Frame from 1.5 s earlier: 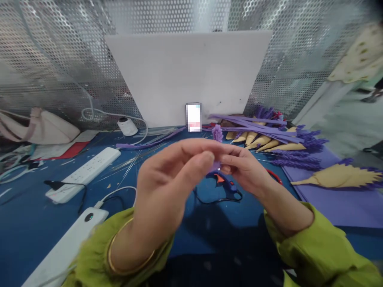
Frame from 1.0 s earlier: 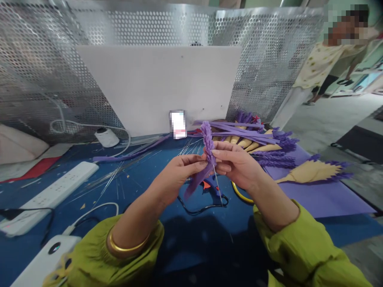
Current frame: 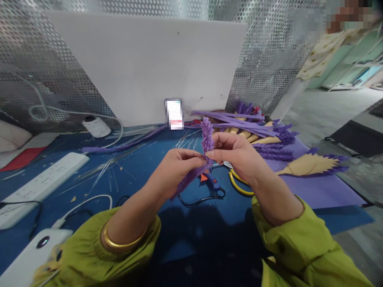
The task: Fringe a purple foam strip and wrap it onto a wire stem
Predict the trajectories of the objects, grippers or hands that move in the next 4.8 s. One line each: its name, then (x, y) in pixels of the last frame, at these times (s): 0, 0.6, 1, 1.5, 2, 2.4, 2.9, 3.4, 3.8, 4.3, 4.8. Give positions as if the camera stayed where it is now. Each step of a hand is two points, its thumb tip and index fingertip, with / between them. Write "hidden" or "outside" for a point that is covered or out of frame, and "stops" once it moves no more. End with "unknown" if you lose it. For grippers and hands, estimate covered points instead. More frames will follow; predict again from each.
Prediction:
left hand: (210, 163)/(210, 165) (212, 164)/(212, 167) (214, 165)/(213, 167) (216, 161)/(215, 163) (215, 166)/(215, 168) (212, 169)/(212, 172) (213, 165)/(212, 167) (215, 161)/(213, 165) (213, 154)/(214, 159) (216, 155)/(215, 165) (215, 164)/(212, 166)
right hand: (204, 155)/(210, 152) (203, 154)/(210, 153) (204, 153)/(205, 151) (211, 152)/(203, 145) (214, 152)/(209, 150) (207, 161)/(210, 155) (203, 154)/(213, 149) (201, 152)/(212, 148) (210, 148)/(205, 141) (211, 150)/(209, 145) (212, 154)/(212, 147)

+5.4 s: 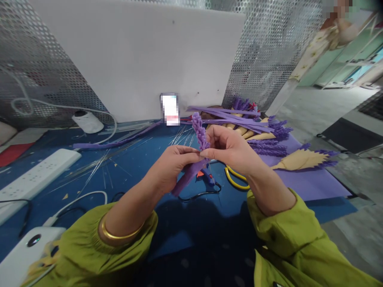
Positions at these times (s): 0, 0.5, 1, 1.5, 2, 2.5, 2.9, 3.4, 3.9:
purple fringed foam flower on wire stem: (203, 141) (202, 139) (201, 140) (205, 138) (205, 141) (206, 139) (205, 140) (202, 140) (190, 138)
left hand: (207, 159)/(207, 159) (210, 157)/(206, 158) (211, 157)/(209, 156) (211, 155)/(211, 158) (210, 158)/(206, 159) (211, 155)/(206, 159) (208, 162)/(207, 159) (211, 160)/(210, 160) (203, 147)/(197, 150)
right hand: (200, 155)/(211, 147) (198, 150)/(208, 144) (200, 144)/(202, 144) (206, 147)/(205, 142) (204, 154)/(208, 147) (200, 153)/(205, 149) (197, 154)/(204, 150) (199, 142)/(204, 148) (205, 129)/(202, 137)

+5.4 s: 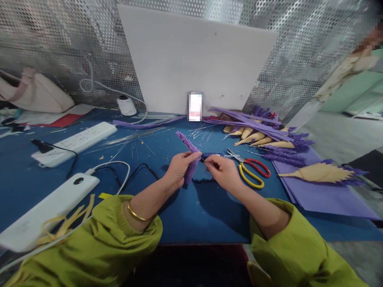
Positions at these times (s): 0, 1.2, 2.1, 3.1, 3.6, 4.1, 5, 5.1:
purple fringed foam flower on wire stem: (191, 149) (185, 147) (180, 143) stops
blue hot glue gun: (209, 157) (217, 159) (220, 150) (211, 158) stops
left hand: (204, 153)/(201, 154) (196, 146)/(196, 149) (190, 142)/(190, 145) stops
right hand: (207, 164)/(204, 167) (216, 156)/(227, 167) (213, 159)/(214, 159) (206, 165)/(212, 167) (206, 165)/(211, 166) (205, 166)/(212, 167) stops

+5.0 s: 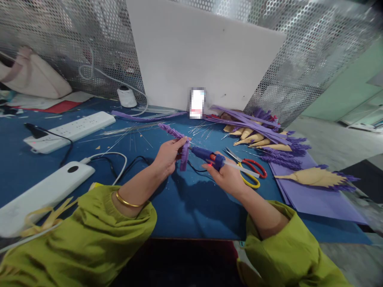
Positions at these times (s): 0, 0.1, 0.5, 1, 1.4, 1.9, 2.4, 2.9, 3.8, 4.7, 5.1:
purple fringed foam flower on wire stem: (180, 137) (180, 137) (180, 137) (180, 137) (179, 137) (175, 136) (171, 135) (182, 139) (210, 155) (213, 158) (210, 160)
blue hot glue gun: (208, 156) (208, 156) (208, 157) (208, 158) (208, 159) (210, 156) (227, 145) (215, 149) (219, 150) stops
left hand: (191, 137)/(191, 140) (191, 137)/(190, 140) (190, 137)/(190, 139) (189, 137)/(189, 139) (189, 136)/(189, 139) (185, 134)/(184, 137) (179, 133)/(180, 136) (192, 139)/(192, 141) (217, 169)/(215, 172) (214, 173)/(215, 176) (215, 177)/(214, 180)
right hand: (203, 164)/(210, 165) (203, 164)/(209, 165) (202, 165)/(208, 165) (202, 165)/(209, 167) (202, 166)/(207, 166) (205, 164)/(208, 163) (225, 141)/(221, 148) (216, 154)/(218, 152) (210, 162)/(208, 160) (213, 162)/(207, 162) (209, 170)/(210, 169)

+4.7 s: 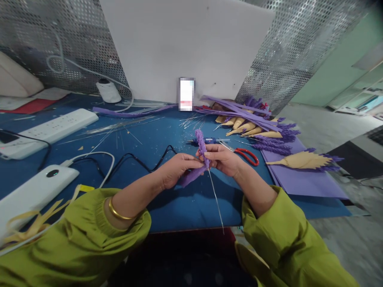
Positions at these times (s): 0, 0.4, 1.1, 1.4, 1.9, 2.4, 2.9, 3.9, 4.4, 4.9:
right hand: (203, 154)/(198, 154) (199, 162)/(201, 161) (196, 159)/(204, 158) (196, 158)/(204, 157) (205, 154)/(199, 149) (206, 156)/(201, 151) (204, 164)/(203, 159) (198, 161)/(201, 156) (198, 159)/(200, 155) (206, 156)/(200, 151)

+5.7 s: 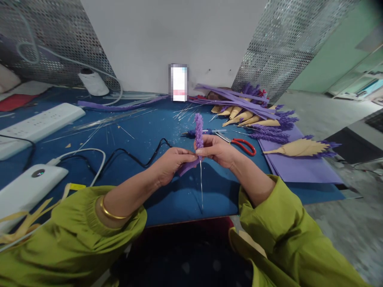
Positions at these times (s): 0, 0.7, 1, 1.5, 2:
purple fringed foam flower on wire stem: (199, 140) (195, 139) (193, 139) (179, 132) (176, 133)
left hand: (201, 159)/(200, 161) (200, 157)/(198, 159) (199, 157)/(197, 159) (191, 138)/(189, 145) (189, 138)/(190, 141)
right hand: (195, 154)/(198, 150) (189, 152)/(196, 149) (188, 150)/(195, 149) (189, 148)/(192, 154) (191, 146)/(194, 153)

